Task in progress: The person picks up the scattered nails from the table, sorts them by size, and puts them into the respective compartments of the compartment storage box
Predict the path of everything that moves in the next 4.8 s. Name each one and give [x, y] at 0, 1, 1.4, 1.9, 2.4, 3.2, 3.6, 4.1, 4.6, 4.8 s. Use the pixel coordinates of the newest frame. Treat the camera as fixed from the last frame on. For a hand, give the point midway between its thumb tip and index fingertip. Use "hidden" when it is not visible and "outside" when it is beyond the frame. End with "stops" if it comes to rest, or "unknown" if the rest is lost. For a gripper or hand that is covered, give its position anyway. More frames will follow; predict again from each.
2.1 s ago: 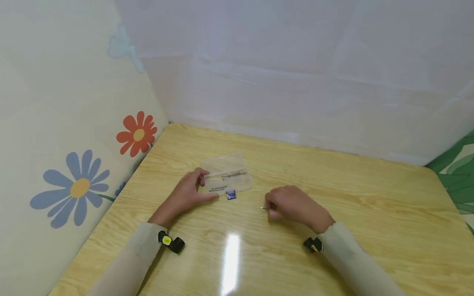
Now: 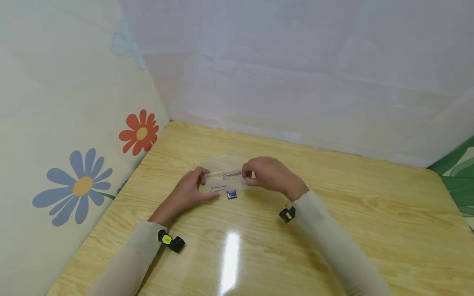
short metal nail: hidden hidden [310, 204] [310, 204] [311, 205] [279, 192] [257, 184] [245, 180] stops

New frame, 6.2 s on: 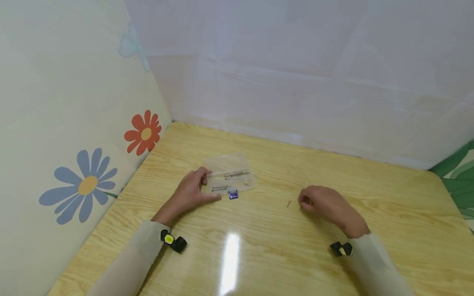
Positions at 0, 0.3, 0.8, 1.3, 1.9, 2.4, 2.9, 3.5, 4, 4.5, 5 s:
short metal nail: [301, 208] [301, 209] [300, 208] [302, 208] [279, 197] [260, 187] [247, 182] hidden hidden hidden hidden
right hand: [293, 204] [295, 207] [300, 209] [301, 210] [284, 202] [261, 190] [248, 183] [254, 185] [269, 193] [281, 201] [281, 207]

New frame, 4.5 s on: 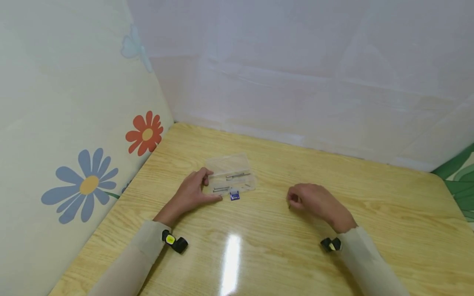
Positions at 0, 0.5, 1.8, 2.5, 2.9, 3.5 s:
short metal nail: [290, 206] hidden hidden [265, 193] [250, 186] hidden
right hand: [282, 202] [283, 208] [282, 209] [265, 197] [251, 188] [240, 183]

